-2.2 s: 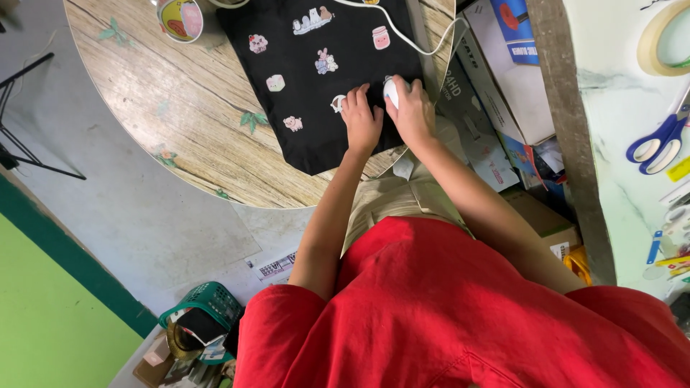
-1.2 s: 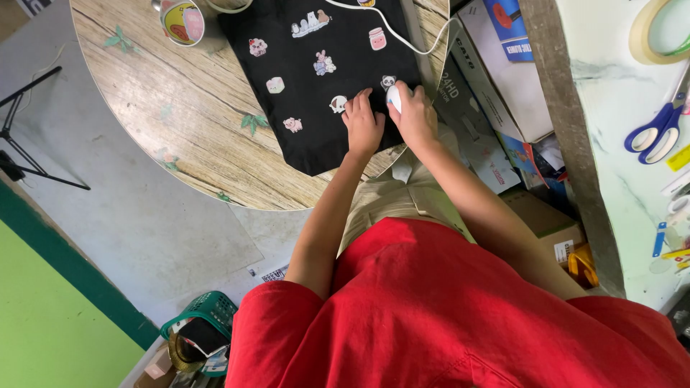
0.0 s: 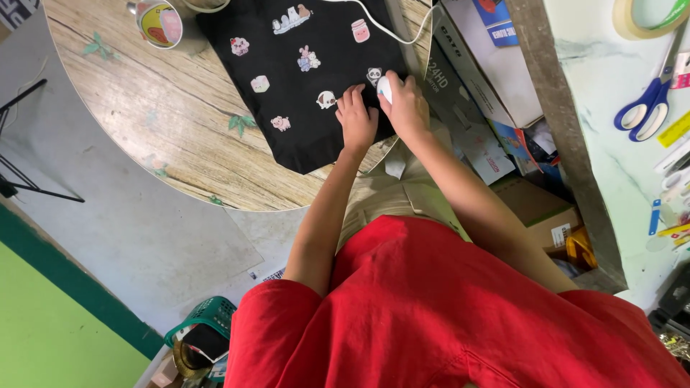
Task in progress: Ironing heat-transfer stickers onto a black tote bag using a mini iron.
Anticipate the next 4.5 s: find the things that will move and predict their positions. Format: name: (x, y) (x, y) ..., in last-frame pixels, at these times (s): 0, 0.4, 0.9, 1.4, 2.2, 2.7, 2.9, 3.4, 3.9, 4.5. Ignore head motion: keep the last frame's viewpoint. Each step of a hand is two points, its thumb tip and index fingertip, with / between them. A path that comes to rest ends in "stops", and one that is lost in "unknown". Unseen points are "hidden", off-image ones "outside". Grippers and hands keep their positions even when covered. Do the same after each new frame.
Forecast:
white corded mini iron: (388, 91) (400, 107) (413, 113) stops
left hand: (372, 110)/(363, 85) (372, 106)/(365, 82) (378, 90)/(381, 70) (384, 81)/(386, 64) (385, 80)/(386, 64) (385, 79)/(386, 63) (385, 79)/(388, 63) (385, 78)/(387, 66) (385, 78)/(387, 65) (387, 70)/(385, 63)
right hand: (380, 95)/(389, 74) (392, 113)/(400, 91) (406, 110)/(417, 90) stops

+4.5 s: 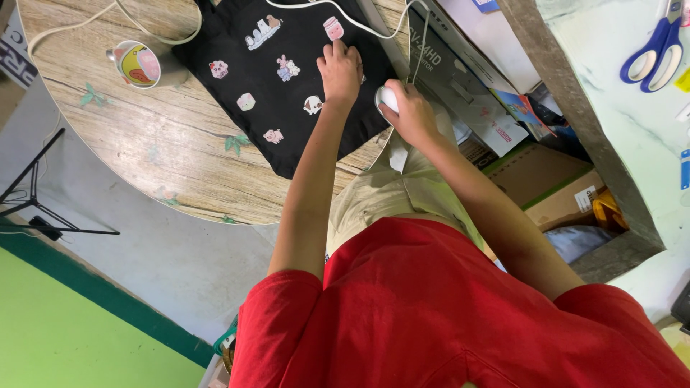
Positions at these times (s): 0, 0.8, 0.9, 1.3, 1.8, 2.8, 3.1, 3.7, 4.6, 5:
white corded mini iron: (388, 102) (388, 102) (388, 101) (389, 101) (389, 101) (388, 100) (389, 101) (372, 72) (365, 60) (370, 59)
left hand: (358, 65)/(355, 58) (354, 71)/(356, 61) (355, 73)/(359, 62) (355, 75)/(359, 63) (356, 75)/(361, 65) (357, 78)/(361, 66) (354, 70)/(352, 68) (332, 106)/(328, 105) (340, 99)/(337, 95) (339, 101)/(337, 96)
right hand: (381, 106)/(387, 84) (381, 107)/(387, 85) (380, 107)/(386, 85) (381, 107)/(387, 84) (382, 107)/(387, 84) (381, 107)/(386, 84) (382, 106)/(387, 84) (366, 82)/(364, 57) (362, 71)/(358, 46) (364, 62)/(365, 35)

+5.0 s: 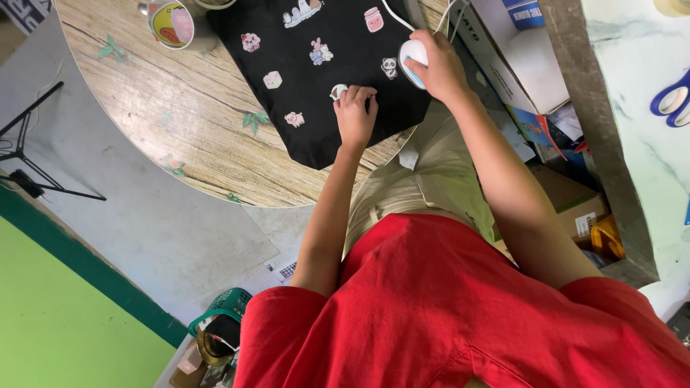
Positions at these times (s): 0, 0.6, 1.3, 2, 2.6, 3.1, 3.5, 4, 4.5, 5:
white corded mini iron: (414, 60) (394, 53) (390, 67) (389, 76) (389, 68) (389, 71) (385, 46) (388, 63) (392, 78) (382, 45)
right hand: (407, 62)/(414, 36) (386, 61)/(392, 35) (383, 76)/(391, 50) (385, 86)/(387, 63) (384, 79)/(388, 55) (385, 80)/(389, 56) (377, 54)/(385, 28) (381, 74)/(386, 45) (385, 88)/(390, 63) (375, 51)/(382, 25)

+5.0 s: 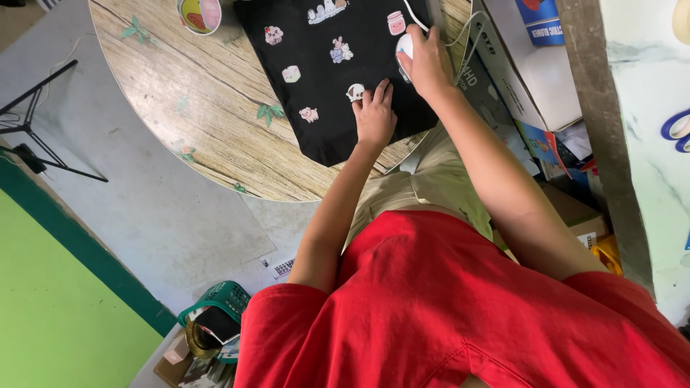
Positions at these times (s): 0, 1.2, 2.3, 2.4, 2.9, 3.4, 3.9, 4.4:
white corded mini iron: (408, 50) (410, 65) stops
left hand: (390, 114)/(389, 84) (392, 111)/(387, 85) (400, 122)/(371, 91) (399, 123)/(371, 91) (401, 124)/(377, 90) (390, 120)/(361, 90) (387, 115)/(360, 87) (392, 111)/(365, 81)
right hand: (400, 55)/(410, 30) (409, 69)/(410, 45) stops

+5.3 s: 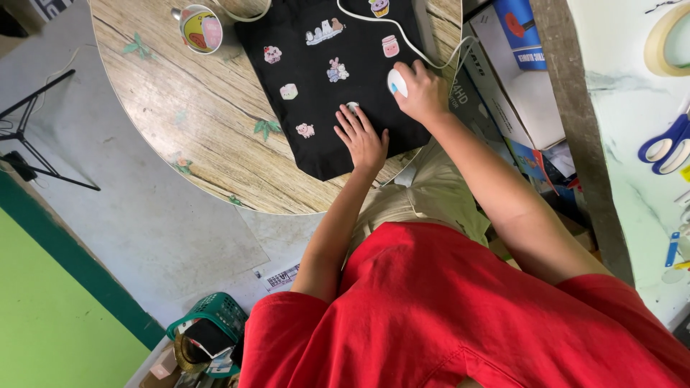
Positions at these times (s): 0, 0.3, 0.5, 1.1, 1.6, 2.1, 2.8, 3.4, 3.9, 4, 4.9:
white corded mini iron: (399, 83) (400, 83) (399, 84) (398, 81) (396, 80) (393, 78) (392, 78) (405, 91) (409, 89) (412, 91) (410, 102)
left hand: (387, 130)/(354, 106) (380, 132)/(354, 106) (380, 134)/(357, 106) (416, 115)/(393, 59) (422, 114)/(438, 79) (422, 110)/(435, 83) (416, 110)/(432, 87) (426, 120)/(413, 73) (407, 128)/(381, 113) (405, 127)/(382, 113) (401, 121)/(383, 108)
right hand: (399, 88)/(396, 66) (400, 88)/(396, 65) (400, 88)/(396, 66) (397, 86)/(398, 63) (399, 89)/(407, 73) (398, 98)/(407, 87) (396, 99)/(403, 87) (404, 89)/(405, 71) (414, 96)/(396, 81) (419, 100)/(399, 87) (416, 104)/(398, 96)

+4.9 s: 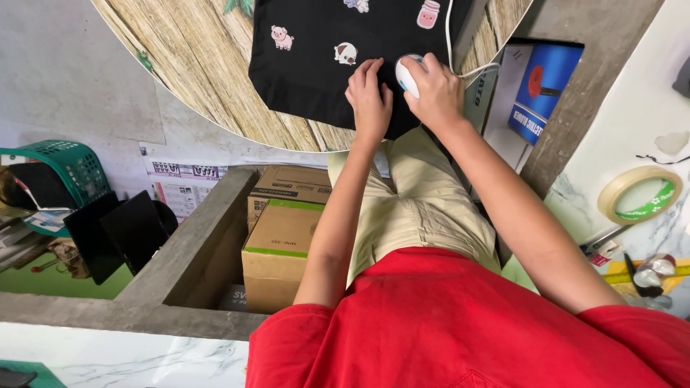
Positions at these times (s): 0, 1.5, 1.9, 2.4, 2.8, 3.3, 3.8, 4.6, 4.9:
white corded mini iron: (410, 77) (419, 101) (428, 89) (424, 90) stops
left hand: (386, 87)/(380, 59) (391, 78)/(394, 63) (391, 77)/(393, 61) (390, 76)/(392, 62) (391, 75)/(392, 62) (393, 76)/(392, 64) (393, 77)/(391, 64) (395, 76)/(395, 61) (399, 70)/(395, 63)
right hand: (412, 83)/(403, 60) (417, 111)/(418, 83) (428, 96)/(430, 69) (426, 100)/(426, 72) (424, 99)/(423, 71) stops

